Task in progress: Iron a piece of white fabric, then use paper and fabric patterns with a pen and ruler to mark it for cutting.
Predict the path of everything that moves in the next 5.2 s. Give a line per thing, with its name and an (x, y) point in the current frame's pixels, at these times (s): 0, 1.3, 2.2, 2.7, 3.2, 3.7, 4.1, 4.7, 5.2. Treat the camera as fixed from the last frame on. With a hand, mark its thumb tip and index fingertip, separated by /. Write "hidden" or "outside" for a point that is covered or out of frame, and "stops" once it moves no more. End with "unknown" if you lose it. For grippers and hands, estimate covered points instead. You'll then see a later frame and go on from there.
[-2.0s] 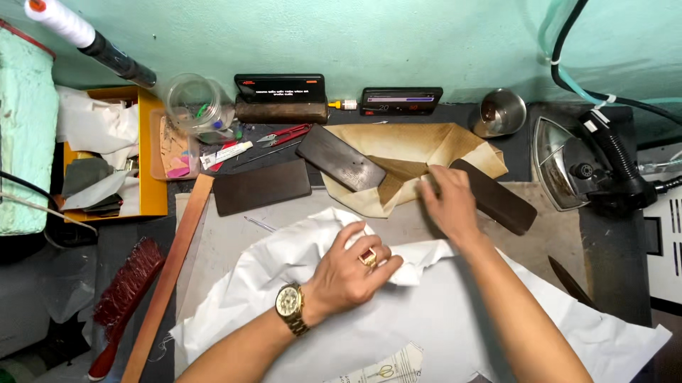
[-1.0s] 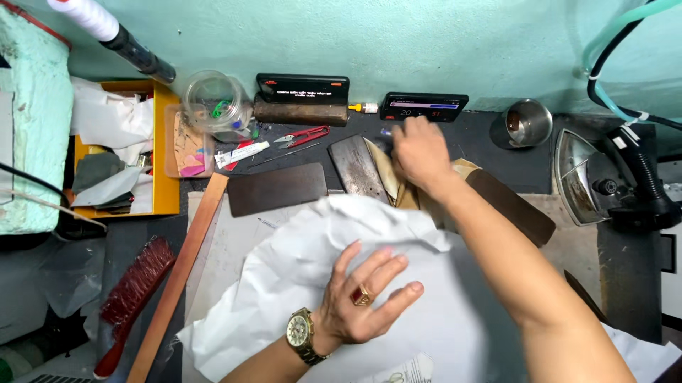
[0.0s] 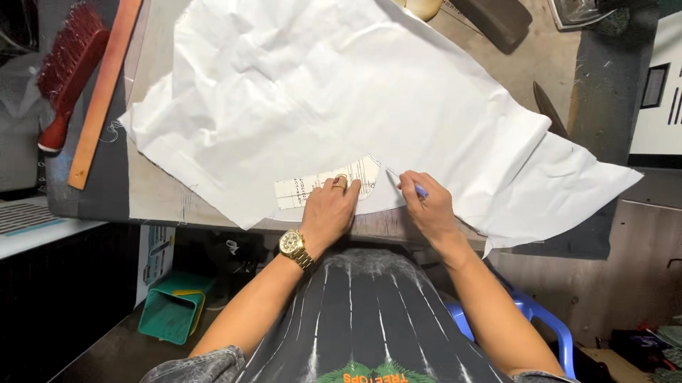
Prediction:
blue ballpoint pen: (410, 185) (450, 198) (425, 193) (429, 192) stops
wooden ruler: (106, 90) (115, 77) (314, 193) (318, 195) (323, 195) (322, 197) stops
paper pattern piece: (327, 183) (302, 95) stops
left hand: (350, 197)/(354, 185) (124, 95)/(101, 92) (314, 216)/(306, 194) (312, 222)/(297, 200) (313, 223)/(298, 201) (313, 225)/(291, 205) (303, 230)/(280, 212) (305, 229)/(289, 208) (303, 227)/(296, 204)
right hand: (401, 176)/(397, 182) (439, 194)/(438, 183) (410, 198)/(414, 192) (414, 196)/(418, 191) (419, 194)/(423, 188) (418, 197)/(423, 191) stops

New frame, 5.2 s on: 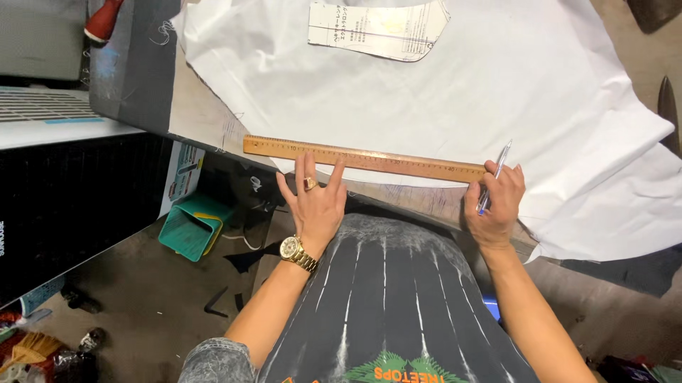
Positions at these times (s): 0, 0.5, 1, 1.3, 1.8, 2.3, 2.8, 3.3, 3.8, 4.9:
blue ballpoint pen: (494, 178) (481, 177) (278, 131) (277, 136) (550, 169) (270, 127) (281, 123) (346, 138) (570, 145) (408, 55)
wooden ruler: (367, 160) (330, 166) (304, 163) (287, 159) (332, 151) (313, 158) (316, 162) (337, 159) (369, 161) (367, 51)
paper pattern piece: (378, 30) (378, 30) (378, 30) (378, 30) (378, 30) (378, 30) (378, 30) (378, 30) (378, 30) (291, 132)
left hand: (343, 183)/(342, 156) (340, 187)/(339, 161) (332, 190)/(333, 172) (330, 187)/(333, 162) (325, 185)/(336, 156) (327, 184)/(333, 162) (328, 186)/(334, 168) (332, 185)/(330, 168) (348, 174)/(337, 140) (271, 127)/(279, 127)
right hand: (472, 182)/(479, 177) (467, 176)/(465, 168) (258, 135)/(261, 132) (254, 137)/(261, 137) (532, 170)/(533, 179) (251, 130)/(254, 135) (259, 127)/(262, 129) (322, 140)/(330, 145) (554, 128)/(551, 121) (369, 67)/(398, 55)

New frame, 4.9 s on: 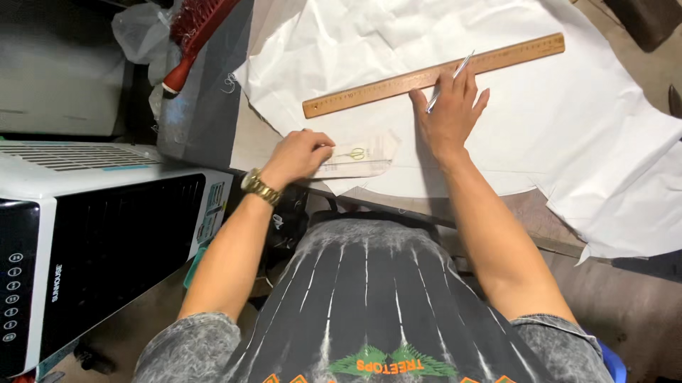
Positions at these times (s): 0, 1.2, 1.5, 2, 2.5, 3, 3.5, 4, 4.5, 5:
blue ballpoint pen: (450, 82) (424, 179) (438, 186) (421, 204) (427, 206) (399, 205) (497, 195) (479, 173) (491, 173) (532, 176)
paper pattern piece: (350, 155) (368, 153) (367, 159) (366, 157) (365, 159) (349, 167) (425, 165) (437, 157) (441, 157) (445, 157)
left hand: (334, 152)/(338, 152) (364, 188)/(366, 164) (360, 189)/(365, 169) (362, 190)/(367, 170) (359, 187)/(365, 169) (359, 172)/(367, 172) (374, 155)/(384, 142) (377, 175)/(392, 154) (387, 173)/(397, 153) (389, 173)/(399, 156)
right hand: (413, 95)/(440, 82) (406, 175)/(414, 171) (429, 179)/(428, 170) (406, 196)/(410, 192) (414, 194)/(414, 194) (389, 197)/(388, 188) (480, 177)/(497, 174) (458, 168)/(471, 158) (469, 173)/(481, 163) (518, 170)/(516, 156)

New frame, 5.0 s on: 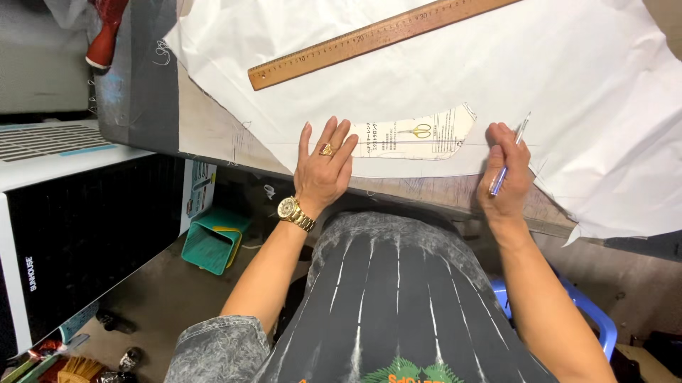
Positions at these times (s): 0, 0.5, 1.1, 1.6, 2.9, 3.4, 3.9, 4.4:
blue ballpoint pen: (509, 155) (477, 146) (490, 152) (478, 151) (480, 149) (481, 149) (482, 150) (477, 155)
left hand: (350, 154)/(358, 135) (353, 154)/(359, 135) (356, 153)/(363, 133) (357, 153)/(362, 134) (356, 153)/(363, 134) (355, 152)/(345, 124) (356, 153)/(343, 119) (354, 147)/(343, 118)
right hand: (494, 149)/(493, 131) (447, 147)/(458, 131) (460, 151)/(474, 132) (439, 156)/(460, 135) stops

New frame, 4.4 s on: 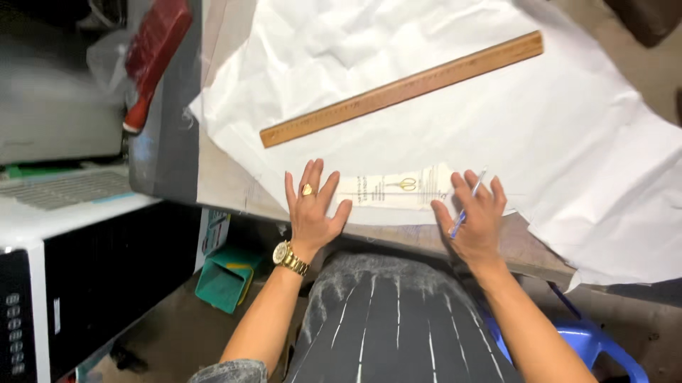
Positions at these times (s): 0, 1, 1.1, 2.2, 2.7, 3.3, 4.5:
dark brown flat weight: hidden outside outside (278, 174) (278, 174) (297, 195) (292, 196)
left hand: (351, 199)/(339, 174) outside outside (332, 215)/(334, 204) (331, 196)/(330, 182) (332, 213)/(331, 182) (400, 212)/(413, 194)

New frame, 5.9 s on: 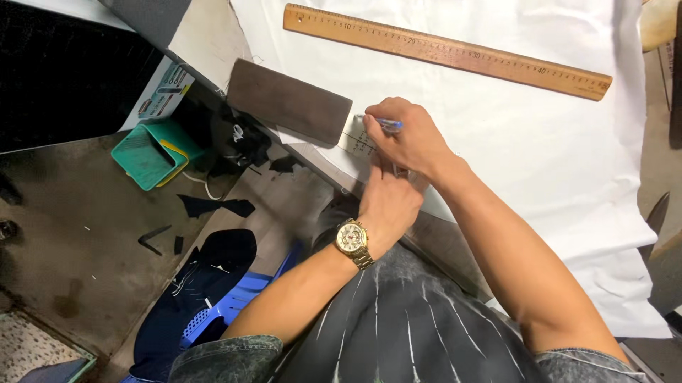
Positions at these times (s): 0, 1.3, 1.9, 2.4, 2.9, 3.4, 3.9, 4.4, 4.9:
blue ballpoint pen: (382, 123) (399, 121) (562, 167) (496, 167) (497, 165) (494, 174) (469, 203) (484, 186) (468, 221)
paper pattern piece: (359, 144) (378, 142) (395, 150) (399, 149) (396, 150) (396, 149) (396, 149) (397, 150) (403, 152)
left hand: (407, 196)/(404, 196) (429, 197)/(425, 203) (417, 191)/(442, 163) (430, 183)/(451, 159) (431, 183)/(448, 160) (430, 182)/(449, 159) (430, 181)/(451, 158) (428, 179)/(449, 159) (427, 171)/(447, 159)
right hand: (365, 119)/(360, 117) (381, 119)/(376, 116) (540, 164)/(535, 162) (482, 159)/(473, 157) (480, 157)/(470, 160) (479, 165)/(468, 167) (451, 197)/(442, 192) (470, 181)/(466, 167) (455, 209)/(456, 199)

